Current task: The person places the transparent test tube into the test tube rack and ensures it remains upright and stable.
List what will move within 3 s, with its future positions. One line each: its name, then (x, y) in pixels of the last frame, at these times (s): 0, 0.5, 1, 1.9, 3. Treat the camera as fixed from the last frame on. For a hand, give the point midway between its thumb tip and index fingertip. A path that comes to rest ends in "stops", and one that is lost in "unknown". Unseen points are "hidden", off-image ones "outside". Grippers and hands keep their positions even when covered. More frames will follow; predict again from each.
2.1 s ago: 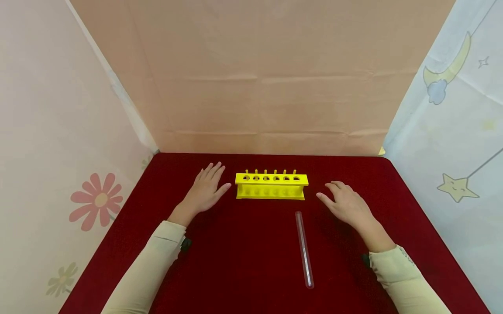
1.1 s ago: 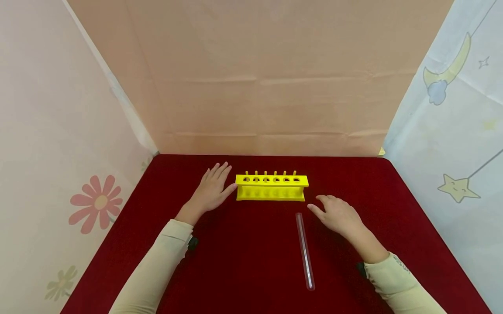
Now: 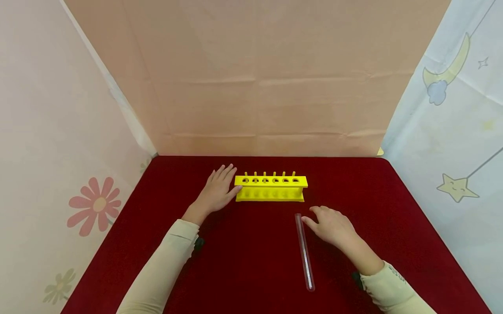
right hand: (312, 218) (308, 225) (308, 231) (305, 238) (306, 234)

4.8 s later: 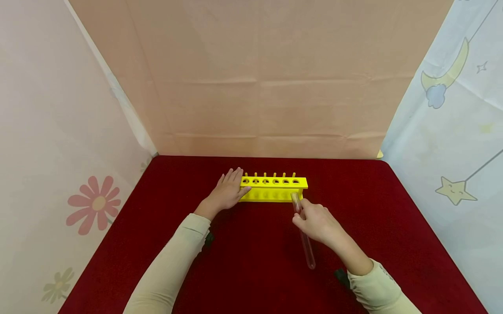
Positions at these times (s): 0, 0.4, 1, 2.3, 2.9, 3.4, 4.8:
transparent test tube: (303, 232) (302, 229) (299, 225) (291, 214) (287, 209) (286, 206) (280, 198)
right hand: (301, 218) (299, 215) (296, 211) (291, 202) (288, 197) (287, 195) (283, 188)

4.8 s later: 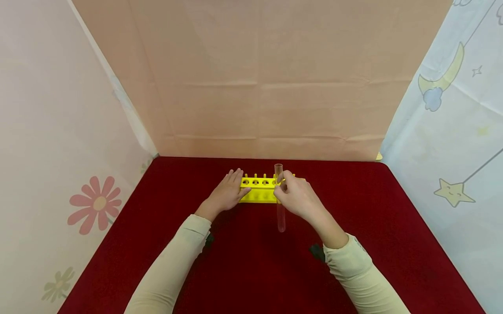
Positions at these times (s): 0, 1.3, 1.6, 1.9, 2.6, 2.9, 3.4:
transparent test tube: (280, 199) (274, 190) (273, 188) (270, 187) (266, 181) (265, 177) (262, 174)
right hand: (282, 188) (275, 178) (273, 177) (271, 176) (267, 171) (266, 169) (263, 165)

